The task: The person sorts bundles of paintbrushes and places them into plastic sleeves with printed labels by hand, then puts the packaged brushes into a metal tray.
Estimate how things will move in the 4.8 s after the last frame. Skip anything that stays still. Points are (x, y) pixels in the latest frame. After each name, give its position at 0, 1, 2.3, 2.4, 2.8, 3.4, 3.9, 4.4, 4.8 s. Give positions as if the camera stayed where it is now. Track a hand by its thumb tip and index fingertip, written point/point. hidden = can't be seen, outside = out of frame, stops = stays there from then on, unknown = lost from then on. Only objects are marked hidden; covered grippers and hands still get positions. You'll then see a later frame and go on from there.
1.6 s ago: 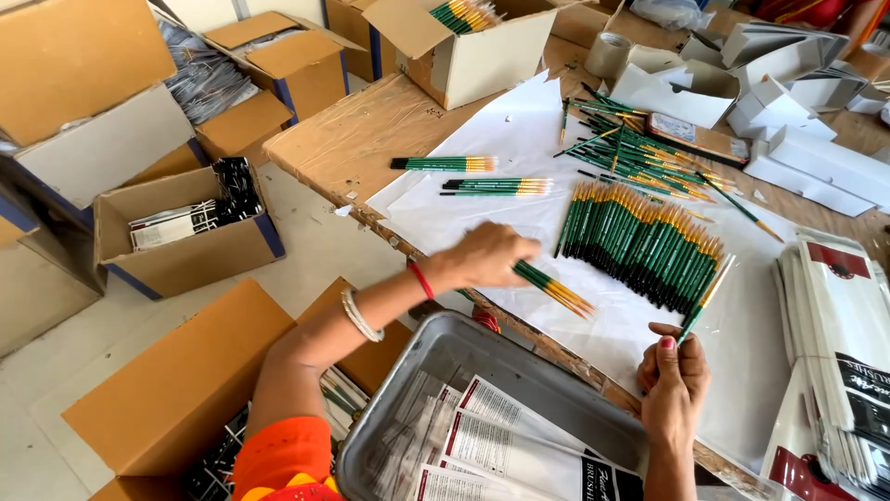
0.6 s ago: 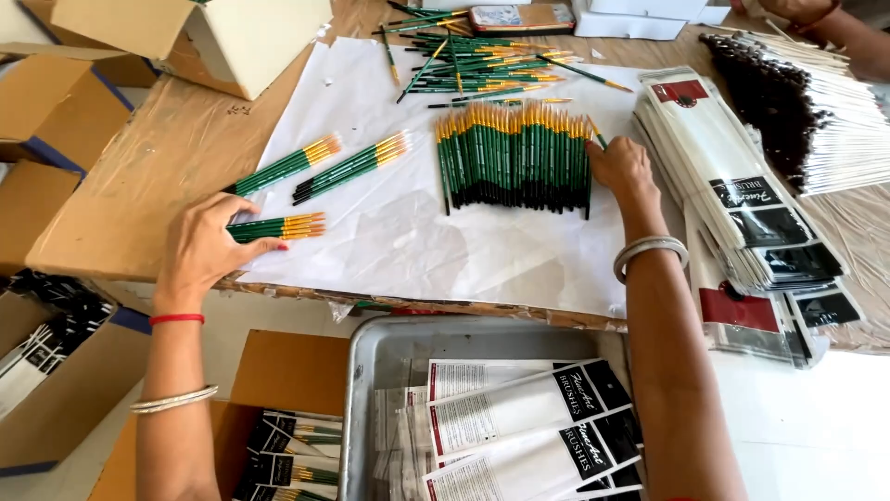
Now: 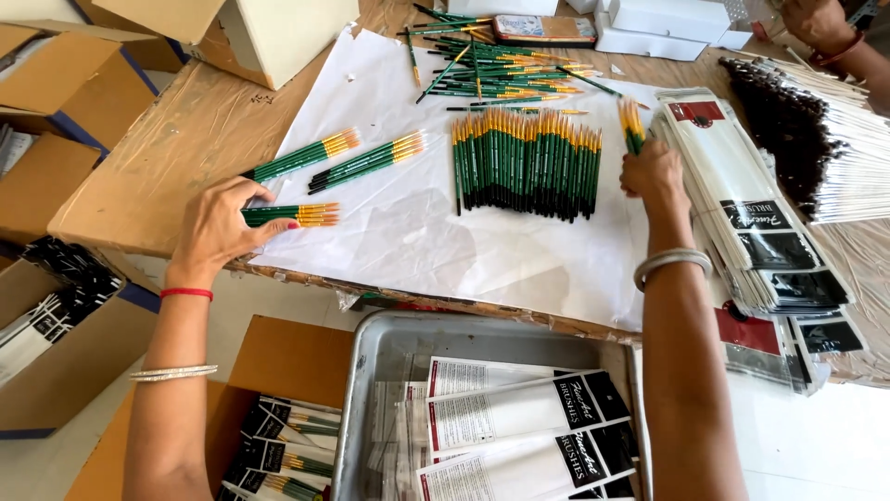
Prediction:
small bundle of green paintbrushes: hidden (575, 216) (578, 223) (578, 222) (576, 226) (571, 221) (569, 224) (507, 209) (377, 212)
bunch of green paintbrushes: (636, 139) (606, 221) (605, 230) (605, 229) (607, 231) (605, 228) (600, 231) (608, 231) (609, 219)
left hand: (295, 227)/(266, 202) (589, 252)/(579, 248) (601, 219)/(601, 206) (600, 219)/(597, 208) (599, 219)/(601, 210) (594, 213)/(603, 206) (593, 225)/(594, 210) (528, 224)/(514, 245) (412, 218)/(374, 211)
right hand: (624, 152)/(631, 156) (550, 264)/(546, 260) (544, 269)/(536, 259) (544, 270)/(537, 260) (543, 273)/(538, 263) (544, 273)/(540, 261) (540, 276)/(537, 262) (546, 270)/(537, 258) (584, 247)/(564, 237)

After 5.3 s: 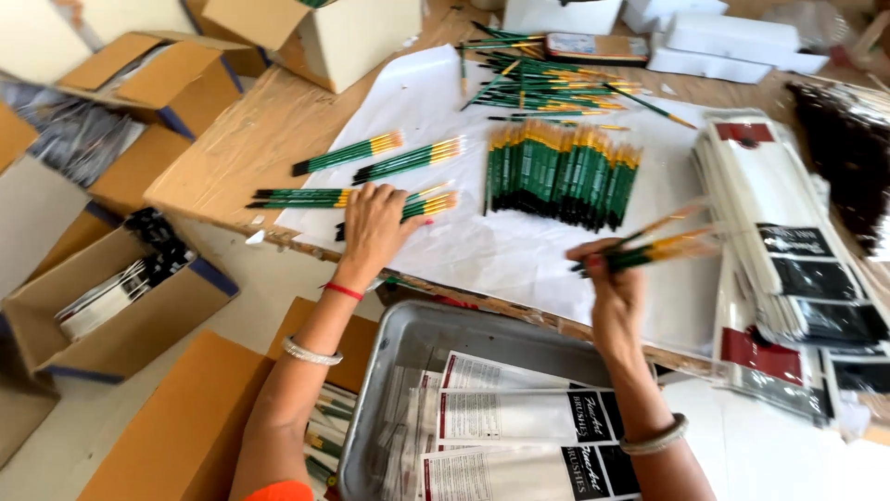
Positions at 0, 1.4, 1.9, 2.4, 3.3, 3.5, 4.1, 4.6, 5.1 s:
bunch of green paintbrushes: (640, 253) (650, 177) (663, 179) (587, 244) (590, 248) (585, 246) (593, 248) (598, 256) (611, 253)
single green paintbrush: hidden hidden hidden hidden hidden hidden (565, 228) (545, 208) (567, 82)
left hand: (429, 218)/(404, 200) (432, 220)/(410, 193) (429, 219)/(408, 195) (462, 214)/(465, 195) (595, 234)/(614, 222) (595, 230)/(608, 219) (573, 232)/(574, 220) (527, 209)/(539, 196) (581, 72)/(593, 67)
right hand: (591, 257)/(582, 252) (632, 188)/(653, 185) (612, 205)/(609, 194) (551, 285)/(540, 278) (552, 290)/(540, 279) (550, 290)/(539, 279) (553, 288)/(542, 272) (555, 299)/(545, 283) (563, 291)/(550, 279)

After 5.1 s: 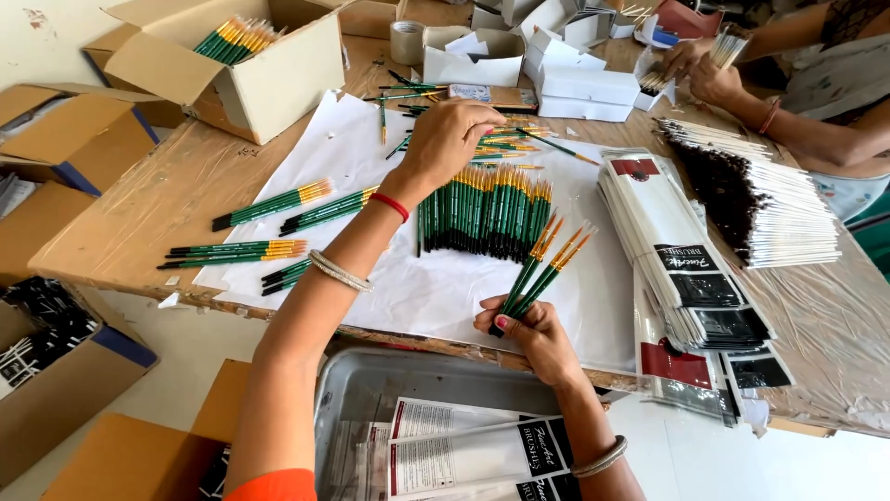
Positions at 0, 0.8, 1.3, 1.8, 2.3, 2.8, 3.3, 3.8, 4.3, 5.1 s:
single green paintbrush: hidden hidden (505, 261) (508, 261) (509, 263) (505, 268) (505, 267) (505, 268) (484, 247) (478, 268)
left hand: (491, 122)/(501, 118) (517, 252)/(525, 248) (503, 268)/(505, 263) (502, 284)/(514, 271) (501, 289)/(512, 266) (501, 290)/(510, 266) (501, 293)/(510, 269) (501, 292)/(507, 268) (488, 264)/(492, 246) (477, 270)/(483, 270)

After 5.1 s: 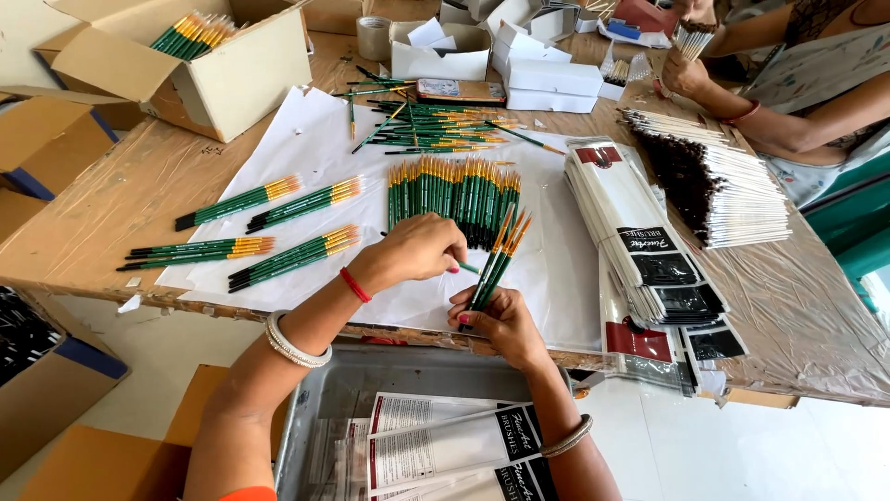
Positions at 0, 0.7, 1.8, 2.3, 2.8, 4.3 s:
bunch of green paintbrushes: (495, 269) (531, 228) (527, 166) (475, 240) stops
left hand: (451, 264)/(457, 264) (423, 286)/(431, 273) (403, 256)/(407, 257) (404, 254)/(408, 255) stops
right hand: (462, 314)/(455, 301) (518, 240)/(508, 236) (524, 178)/(533, 191) (447, 276)/(440, 271) (443, 282)/(439, 276) (449, 286)/(431, 279)

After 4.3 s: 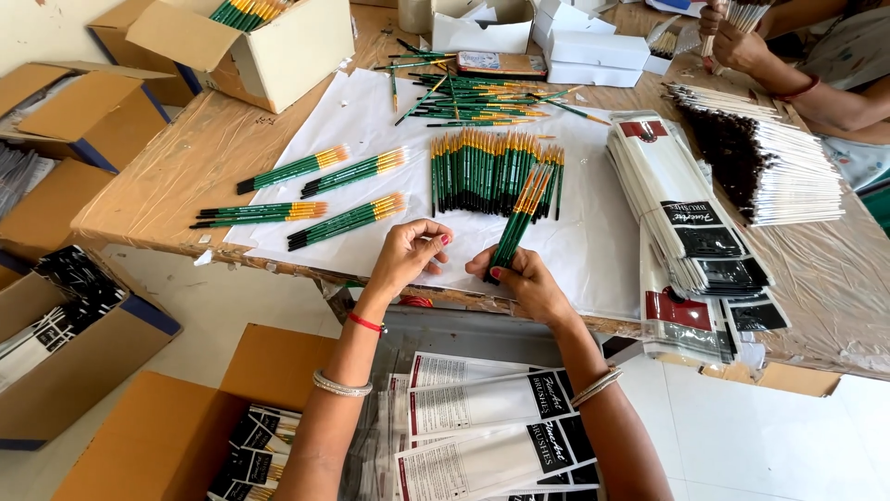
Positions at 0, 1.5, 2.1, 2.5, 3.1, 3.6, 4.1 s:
bunch of green paintbrushes: (516, 227) (565, 312) (624, 449) (623, 458) (596, 421) (555, 182) (517, 367)
single green paintbrush: (559, 185) (559, 185) (559, 185) (559, 185) (559, 185) (549, 186) (445, 330)
metal tray holding plastic sleeves: (470, 415) (448, 433) (456, 405) (442, 420) (445, 427) (451, 439) (450, 443)
left hand: (447, 237)/(452, 237) (322, 415)/(293, 386) (339, 405)/(337, 403) (327, 413)/(326, 406) (327, 413)/(325, 403) (331, 415)/(320, 403) (327, 383)/(331, 351)
right hand: (492, 273)/(475, 266) (532, 289)/(537, 325) (605, 437)/(603, 449) (616, 470)/(599, 471) (588, 433)/(570, 440) (542, 205)/(560, 201) (493, 402)/(505, 410)

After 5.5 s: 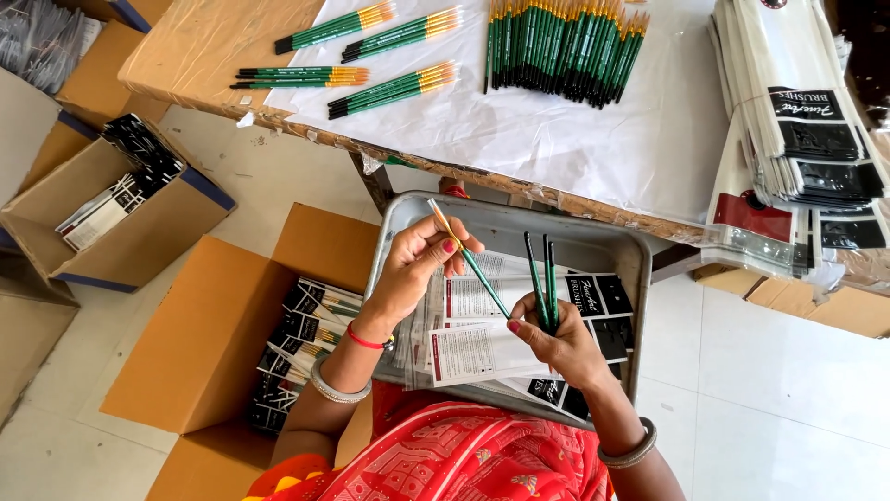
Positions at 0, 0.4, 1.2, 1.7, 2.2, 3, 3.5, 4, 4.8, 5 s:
bunch of green paintbrushes: (545, 299) (543, 298) (685, 119) (664, 126) (669, 131) (665, 135) (667, 131) (682, 133) stops
single green paintbrush: (488, 52) (488, 52) (476, 52) (470, 52) (630, 10) (590, 53) (619, 178) (610, 183) (609, 175) (610, 172)
left hand: (453, 240)/(464, 237) (455, 244)/(465, 243) outside (472, 32)/(473, 27) (602, 44)/(607, 39) (581, 79)/(595, 73) (587, 184)/(620, 184) (588, 181)/(598, 180) (557, 211)/(564, 203) (553, 208)/(562, 203)
right hand: (512, 323)/(516, 326) (510, 323)/(514, 326) (672, 122)/(652, 146) (662, 120)/(644, 140) (661, 123)/(649, 138) (659, 122)/(647, 139) (660, 129)/(645, 149) (666, 127)/(647, 140) (664, 127)/(644, 143) (675, 126)/(647, 136)

